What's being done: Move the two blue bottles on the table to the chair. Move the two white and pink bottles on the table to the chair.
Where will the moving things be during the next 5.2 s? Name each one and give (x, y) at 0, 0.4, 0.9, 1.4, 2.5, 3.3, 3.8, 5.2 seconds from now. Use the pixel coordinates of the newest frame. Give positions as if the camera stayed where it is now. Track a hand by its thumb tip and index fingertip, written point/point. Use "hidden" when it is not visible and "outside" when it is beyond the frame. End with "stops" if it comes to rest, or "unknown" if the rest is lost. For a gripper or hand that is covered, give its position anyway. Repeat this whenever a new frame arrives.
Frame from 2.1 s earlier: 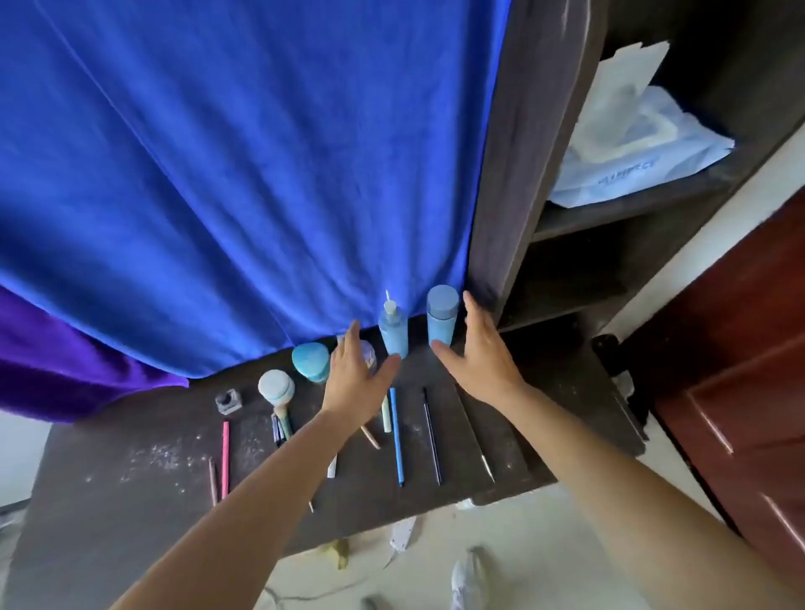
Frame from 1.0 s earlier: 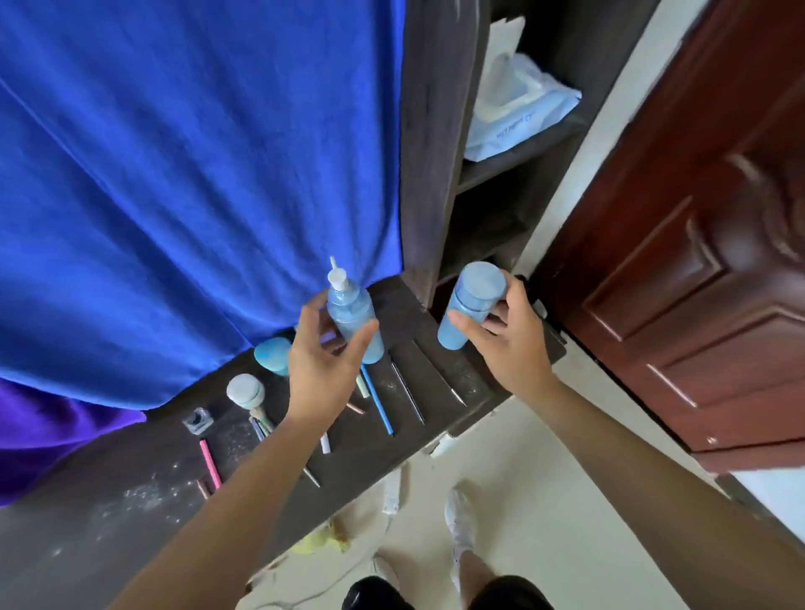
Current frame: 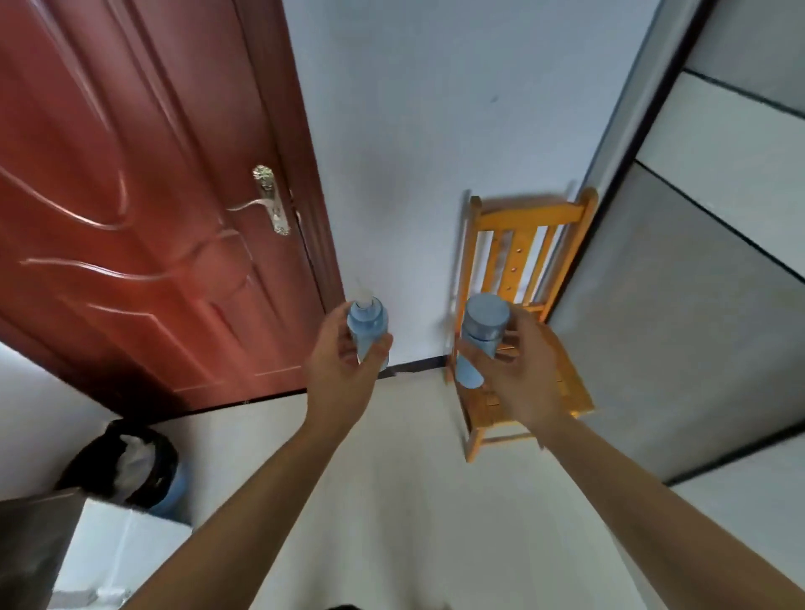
blue pump bottle: (367, 326) (472, 269) (501, 280) (494, 319) (487, 329) stops
blue cylindrical bottle with flat cap: (481, 336) (549, 280) (552, 277) (527, 314) (514, 324) stops
left hand: (387, 336)/(367, 305) (487, 277)/(471, 254) (513, 279)/(499, 269) (505, 316)/(492, 308) (501, 192)/(478, 171) outside unknown
right hand: (460, 341)/(492, 301) (537, 276)/(560, 260) (541, 277)/(559, 265) (517, 315)/(529, 303) (551, 192)/(567, 165) (308, 414)/(254, 325) outside outside

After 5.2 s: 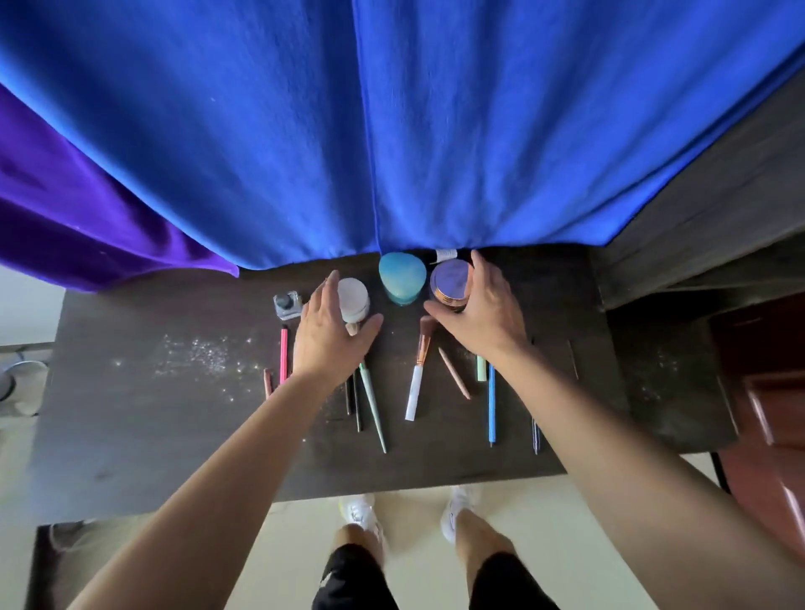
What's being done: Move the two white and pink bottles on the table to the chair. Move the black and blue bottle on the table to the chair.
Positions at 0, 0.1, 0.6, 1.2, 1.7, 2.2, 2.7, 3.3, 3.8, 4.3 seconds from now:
small white jar: (351, 301) (352, 300) (328, 269) outside hidden hidden hidden outside outside outside
pink jar with shiny rose-gold lid: (452, 283) (452, 284) (507, 263) outside hidden hidden hidden outside outside outside
left hand: (374, 317)/(334, 275) (371, 314)/(339, 280) (360, 289)/(314, 224) outside unknown
right hand: (427, 306)/(474, 254) (431, 307)/(467, 266) (467, 298)/(532, 227) outside unknown

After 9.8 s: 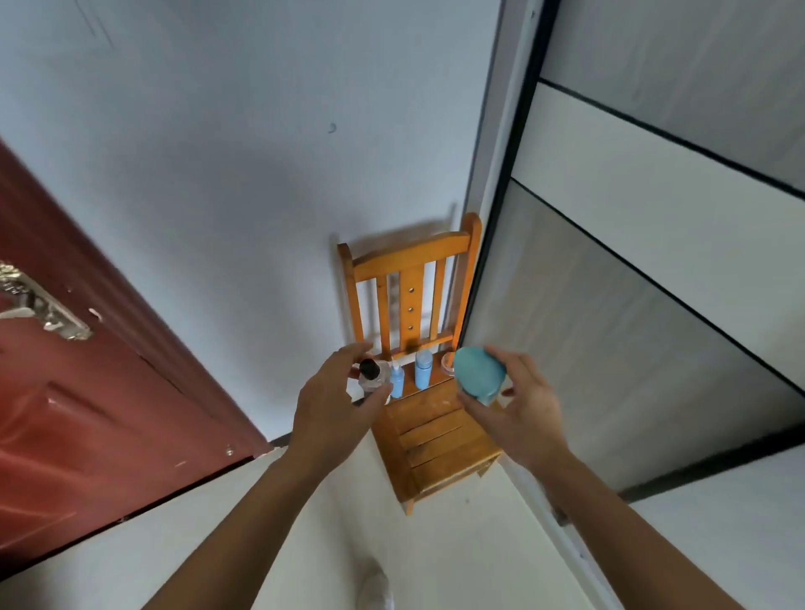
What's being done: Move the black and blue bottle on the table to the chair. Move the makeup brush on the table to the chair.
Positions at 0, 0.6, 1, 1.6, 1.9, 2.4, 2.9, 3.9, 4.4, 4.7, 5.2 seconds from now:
small glass bottle with black cap: (372, 372) (431, 328) (415, 379) (404, 407) stops
teal-lidded jar: (479, 374) (496, 316) (469, 361) (447, 383) stops
left hand: (393, 385)/(372, 345) (447, 329)/(429, 311) (426, 377)/(412, 366) (412, 407)/(401, 398) (413, 399)/(402, 394) (305, 303)/(259, 283) unknown
right hand: (455, 397)/(486, 347) (484, 329)/(498, 297) (459, 368)/(473, 346) (440, 393)/(450, 370) (451, 383)/(460, 362) (425, 224)/(424, 188) outside unknown

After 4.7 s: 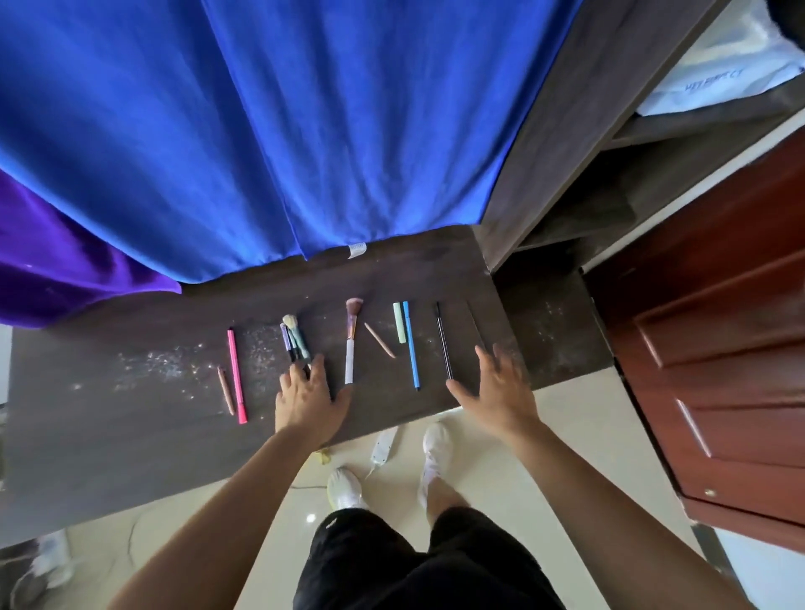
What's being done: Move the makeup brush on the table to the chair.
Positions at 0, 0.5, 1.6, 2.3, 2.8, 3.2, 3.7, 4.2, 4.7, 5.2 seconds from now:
pair of makeup brushes, white and green handles: (328, 345) (350, 329) (357, 258) outside outside outside outside outside outside outside
blue pen and thin black pen: (428, 345) (425, 343) (460, 270) outside outside outside outside outside outside outside
left hand: (350, 381)/(317, 353) (361, 357)/(343, 326) (367, 272)/(362, 281) outside outside outside outside outside outside outside
right hand: (450, 380)/(481, 343) (408, 360)/(442, 330) (458, 287)/(463, 291) outside outside outside outside outside outside outside

